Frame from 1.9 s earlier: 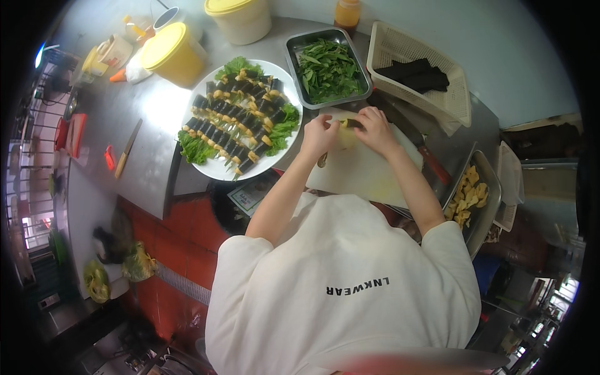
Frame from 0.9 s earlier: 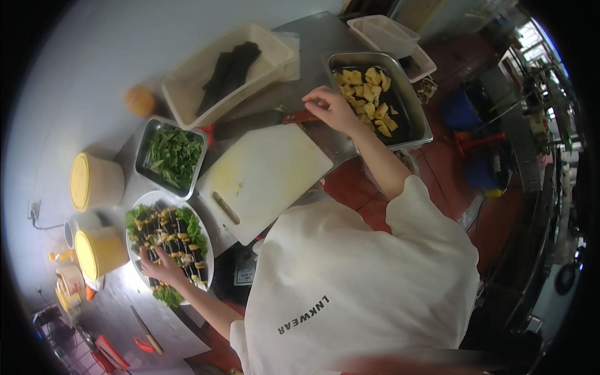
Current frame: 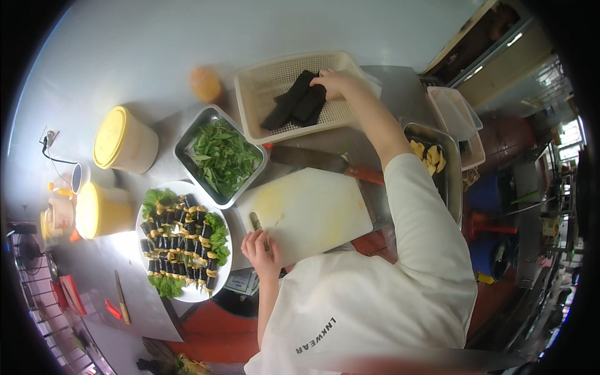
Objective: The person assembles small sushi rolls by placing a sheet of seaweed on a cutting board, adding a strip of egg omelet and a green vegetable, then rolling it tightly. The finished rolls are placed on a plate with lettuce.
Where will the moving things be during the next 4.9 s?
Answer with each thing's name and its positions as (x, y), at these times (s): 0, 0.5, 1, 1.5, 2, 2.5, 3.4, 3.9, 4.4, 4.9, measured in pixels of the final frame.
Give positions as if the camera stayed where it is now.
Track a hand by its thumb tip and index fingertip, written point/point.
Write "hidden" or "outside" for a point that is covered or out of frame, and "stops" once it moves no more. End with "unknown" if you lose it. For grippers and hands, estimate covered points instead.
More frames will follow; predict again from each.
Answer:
seaweed strip wrapper: hidden hidden hidden hidden hidden (291, 102) (271, 177) (302, 216) (301, 209) (301, 215)
dark seaweed strip: hidden hidden hidden hidden hidden (292, 102) (275, 165) (303, 213) (301, 205) (299, 212)
pile of seaweed sheets: (296, 101) (291, 104) (295, 101) (296, 97) (298, 92) stops
left hand: (270, 241)/(266, 234) (270, 243)/(267, 236) (269, 242)/(267, 238) (269, 240)/(266, 237) (269, 240)/(266, 237) (268, 240)/(266, 237) (303, 193)/(243, 157) (299, 210)/(308, 210) (298, 214)/(287, 203) (302, 222)/(297, 208)
right hand: (331, 96)/(316, 88) (316, 93)/(307, 82) (306, 105)/(315, 96) (308, 108)/(304, 101) (308, 126)/(288, 117) (297, 108)/(288, 107) (265, 143)/(249, 133) (290, 193)/(291, 170) (281, 184)/(292, 165) (276, 190)/(282, 149)

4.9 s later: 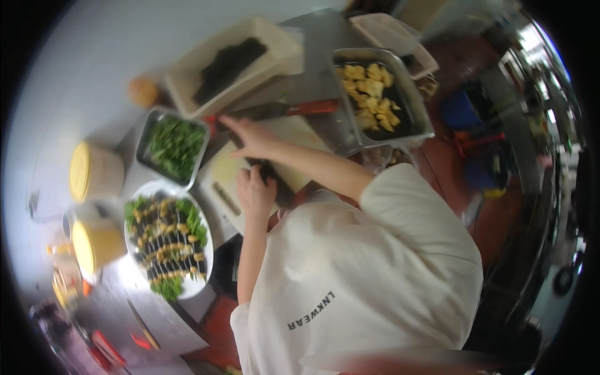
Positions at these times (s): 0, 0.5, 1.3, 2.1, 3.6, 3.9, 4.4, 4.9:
yellow omelet piece: hidden (371, 87) (259, 158) (264, 182) (264, 182) (268, 188) stops
green vegetable leaf: hidden hidden hidden (194, 144) (268, 166) (269, 171) (273, 174) hidden
left hand: (269, 179)/(259, 167) (271, 187)/(256, 162) (284, 193)/(249, 150) (296, 178)/(250, 147) (283, 189)/(252, 154) (281, 188)/(259, 160) (280, 192)/(274, 178) (276, 192)/(272, 180)
right hand: (234, 157)/(225, 116) (359, 84)/(364, 86) (276, 165)/(273, 161) (197, 150)/(196, 143) (276, 172)/(272, 165) (277, 173)/(275, 167) (282, 175)/(275, 170) (282, 184)/(281, 180)

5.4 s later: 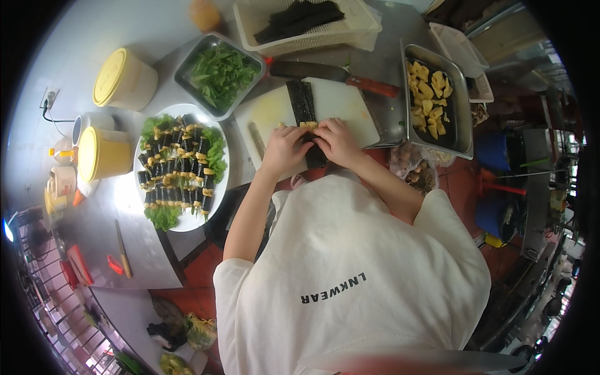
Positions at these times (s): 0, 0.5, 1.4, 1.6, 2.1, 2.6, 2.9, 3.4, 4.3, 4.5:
seaweed strip wrapper: (307, 122) (306, 126) (304, 114) (303, 108) (300, 101) (297, 88) (295, 87) (295, 85) (273, 98) (166, 193)
dark seaweed strip: hidden (311, 137) (311, 137) (311, 137) (311, 137) (311, 137) (311, 137) (311, 137) (313, 121) (314, 123)
dark seaweed strip: hidden hidden hidden hidden hidden hidden (321, 96) (322, 100) (327, 147) (327, 147)
left hand: (307, 140)/(306, 133) (306, 139)/(307, 129) (302, 126)/(302, 118) (301, 121)/(301, 114) (297, 112)/(297, 105) (296, 104)/(295, 97) (295, 100)/(294, 92) (290, 90)/(291, 82) (272, 106)/(266, 97) (170, 191)/(164, 188)
right hand: (316, 141)/(314, 132) (318, 140)/(313, 132) (312, 125)/(307, 118) (312, 121)/(307, 113) (308, 113)/(303, 105) (305, 102)/(302, 96) (306, 100)/(300, 93) (303, 92)/(297, 84) (315, 117)/(304, 104) (315, 116)/(303, 104)

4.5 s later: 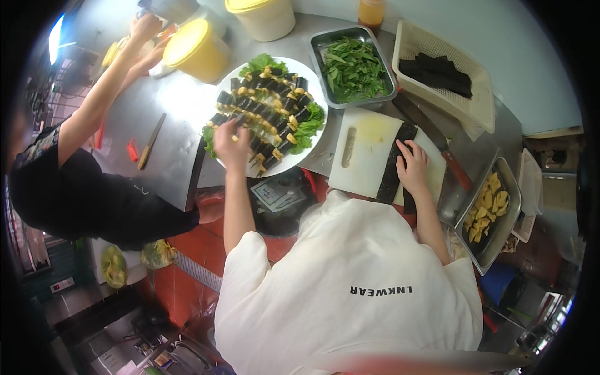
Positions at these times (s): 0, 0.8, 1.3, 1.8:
dark seaweed strip: (397, 163) (388, 154) (384, 157) (384, 158)
left hand: (243, 129)/(239, 122) (372, 178)/(378, 168) (373, 188)/(378, 172) (378, 164)/(381, 158)
right hand: (400, 158)/(398, 143) (393, 153)/(397, 135) (384, 140)/(391, 121) (461, 146)/(460, 141)

